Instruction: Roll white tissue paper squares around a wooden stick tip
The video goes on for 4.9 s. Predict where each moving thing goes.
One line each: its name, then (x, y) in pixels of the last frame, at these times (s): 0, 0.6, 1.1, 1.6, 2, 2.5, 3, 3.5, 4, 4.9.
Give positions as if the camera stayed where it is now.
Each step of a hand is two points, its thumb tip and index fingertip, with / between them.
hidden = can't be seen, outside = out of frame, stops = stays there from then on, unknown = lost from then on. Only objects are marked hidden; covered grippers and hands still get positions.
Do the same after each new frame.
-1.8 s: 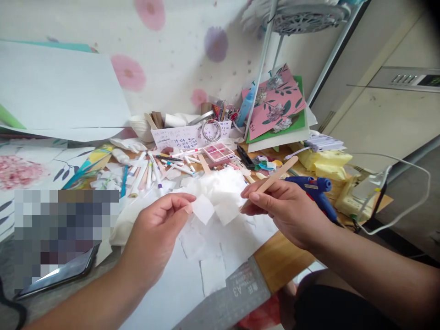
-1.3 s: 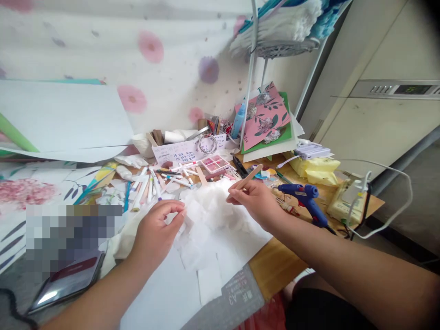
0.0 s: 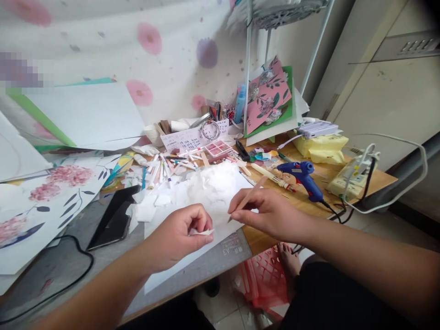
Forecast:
flat wooden stick: (247, 197) (223, 176) (207, 173) (209, 175) (211, 175) (212, 176) (214, 179) (216, 162) (212, 166) (218, 167)
thin stack of white tissue squares: (204, 233) (189, 218) (178, 207) (179, 213) (181, 214) (180, 212) (181, 207) (186, 201) (186, 205) (187, 208)
left hand: (212, 233)/(196, 232) (198, 220)/(196, 223) (188, 210)/(184, 211) (188, 213)/(185, 218) (189, 217)/(186, 218) (190, 213)/(185, 215) (184, 210)/(183, 222) (185, 206)/(182, 217) (186, 208)/(184, 220) (186, 208)/(180, 222)
right hand: (230, 216)/(233, 222) (198, 195)/(209, 199) (191, 192)/(192, 190) (191, 200)/(192, 198) (192, 203)/(194, 200) (191, 202)/(193, 200) (188, 201)/(187, 203) (197, 176)/(205, 181) (196, 181)/(202, 186) (202, 185)/(209, 188)

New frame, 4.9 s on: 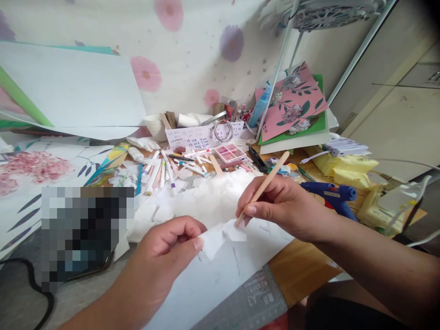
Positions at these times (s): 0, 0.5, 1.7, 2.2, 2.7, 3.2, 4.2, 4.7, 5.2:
flat wooden stick: (263, 187) (264, 174) (274, 202) (280, 220) (285, 226) (286, 226) (286, 223) (277, 212) (274, 177)
thin stack of white tissue squares: (212, 241) (196, 250) (203, 249) (203, 257) (202, 258) (202, 257) (205, 247) (208, 242) (209, 232)
left hand: (206, 237)/(195, 256) (197, 244)/(179, 261) (212, 244)/(209, 231) (205, 242)/(205, 255) (207, 242)/(205, 252) (206, 243)/(204, 251) (201, 239)/(189, 258) (205, 243)/(201, 257) (199, 241)/(194, 251)
right hand: (242, 212)/(245, 214) (241, 190)/(245, 195) (234, 239)/(235, 238) (236, 254)/(233, 251) (234, 258)/(224, 260) (230, 259)/(224, 261) (229, 248)/(225, 251) (227, 235)/(225, 238) (245, 194)/(245, 193)

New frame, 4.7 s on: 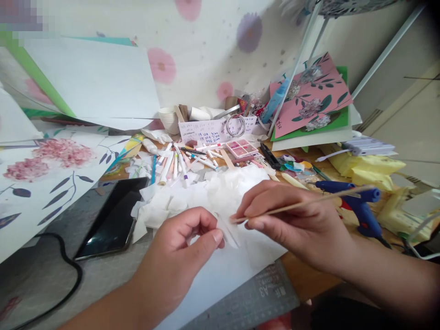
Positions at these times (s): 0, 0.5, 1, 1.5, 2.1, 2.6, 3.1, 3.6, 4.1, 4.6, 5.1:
flat wooden stick: (303, 204) (296, 170) (297, 165) (290, 201) (304, 204) (301, 203) (304, 205) (303, 206) (296, 209) (281, 204) (281, 181)
thin stack of white tissue squares: (224, 231) (224, 222) (212, 197) (222, 240) (218, 236) (217, 237) (218, 238) (218, 238) (218, 234) (226, 238) (214, 213)
left hand: (221, 231)/(217, 245) (215, 230)/(210, 238) (209, 212)/(208, 212) (232, 235)/(225, 232) (223, 221)/(221, 240) (225, 221)/(221, 239) (225, 222)/(221, 240) (223, 223)/(221, 239) (223, 221)/(223, 227) (231, 251)/(224, 232) (209, 208)/(205, 218)
right hand: (248, 224)/(247, 227) (263, 187)/(264, 186) (264, 180)/(266, 182) (245, 229)/(251, 234) (253, 236)/(261, 243) (253, 235)/(254, 238) (251, 237)/(255, 241) (249, 238)/(252, 243) (244, 241)/(248, 246) (237, 234)/(237, 240) (250, 200)/(253, 204)

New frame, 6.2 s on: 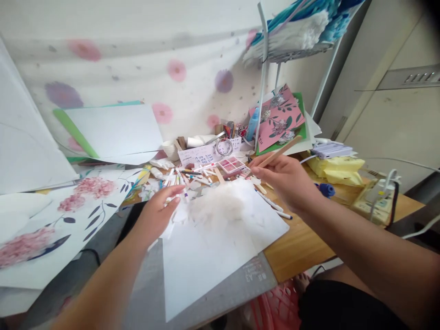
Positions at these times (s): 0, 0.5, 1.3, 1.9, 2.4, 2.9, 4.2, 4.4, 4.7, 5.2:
flat wooden stick: (274, 155) (288, 193) (257, 204) (251, 204) (248, 206) (246, 211) (246, 213) (252, 213) (259, 201) (261, 193)
thick stack of white tissue squares: hidden (181, 217) (218, 239) (212, 240) (212, 238) (213, 241) (212, 231) (218, 230) (228, 215) (229, 213)
left hand: (180, 196)/(184, 188) (186, 217)/(186, 208) (218, 254)/(222, 229) (214, 241)/(215, 249) (211, 236)/(211, 256) (213, 239)/(209, 261) (214, 237)/(214, 245) (219, 236)/(219, 243) (231, 219)/(229, 230) (228, 221)/(225, 231)
right hand: (251, 171)/(252, 172) (263, 209)/(265, 211) (234, 221)/(237, 227) (227, 224)/(227, 226) (226, 228)/(228, 231) (224, 233)/(225, 235) (223, 227)/(223, 235) (228, 224)/(228, 231) (236, 212)/(237, 217) (241, 204)/(243, 209)

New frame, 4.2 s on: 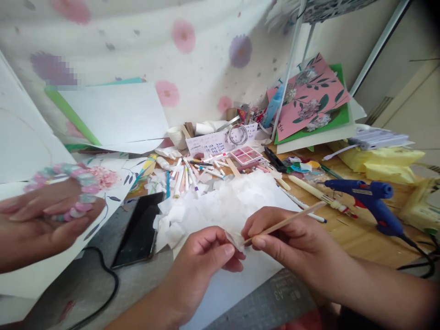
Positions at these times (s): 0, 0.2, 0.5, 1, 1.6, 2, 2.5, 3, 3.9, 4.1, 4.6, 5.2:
flat wooden stick: (285, 222) (294, 223) (301, 205) (304, 194) (322, 184) (303, 204) (302, 204) (308, 210) (309, 206) (309, 207) (308, 209) (324, 239)
thick stack of white tissue squares: (235, 241) (243, 241) (256, 222) (256, 218) (276, 211) (251, 238) (249, 241) (248, 239) (251, 244) (250, 245) (251, 244) (252, 241)
left hand: (236, 247)/(237, 257) (245, 248)/(244, 256) (260, 227)/(258, 241) (251, 226)/(250, 239) (230, 205)/(218, 185) (256, 237)/(250, 254) (251, 236)/(250, 254) (250, 232)/(246, 253) (250, 234)/(251, 254) (250, 234)/(248, 256) (250, 234)/(250, 252) (249, 237)/(244, 247)
right hand: (252, 239)/(253, 249) (259, 235)/(260, 245) (269, 219)/(269, 225) (275, 208)/(276, 215) (298, 193)/(296, 199) (279, 221)/(281, 227) (283, 221)/(280, 220) (281, 231)/(274, 232) (283, 222)/(281, 222) (283, 226)/(280, 225) (277, 228)/(279, 238) (267, 244)/(263, 251)

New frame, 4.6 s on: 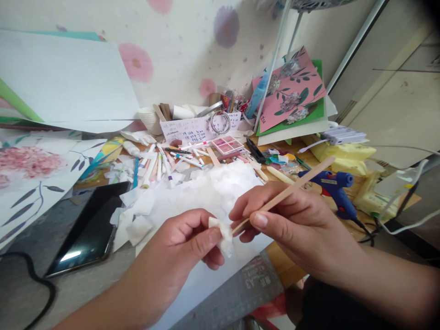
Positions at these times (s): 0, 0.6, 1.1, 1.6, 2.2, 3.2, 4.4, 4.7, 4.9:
flat wooden stick: (283, 195) (297, 227) (294, 173) (299, 171) (271, 190) (276, 197) stops
thick stack of white tissue squares: (223, 236) (223, 232) (230, 206) (238, 209) (221, 230) (222, 232) (220, 236) stops
left hand: (222, 226)/(222, 245) (221, 228)/(215, 239) (210, 220)/(205, 231) (195, 207)/(190, 202) (219, 238)/(213, 237) (218, 231)/(215, 237) (216, 230)/(212, 243) stops
right hand: (249, 217)/(251, 228) (238, 236)/(233, 245) (262, 184)/(261, 187) (269, 181)/(269, 188) (240, 207)/(237, 211) (237, 223)/(235, 227) (238, 224)/(235, 227) (238, 220)/(238, 228) (242, 221)/(238, 226)

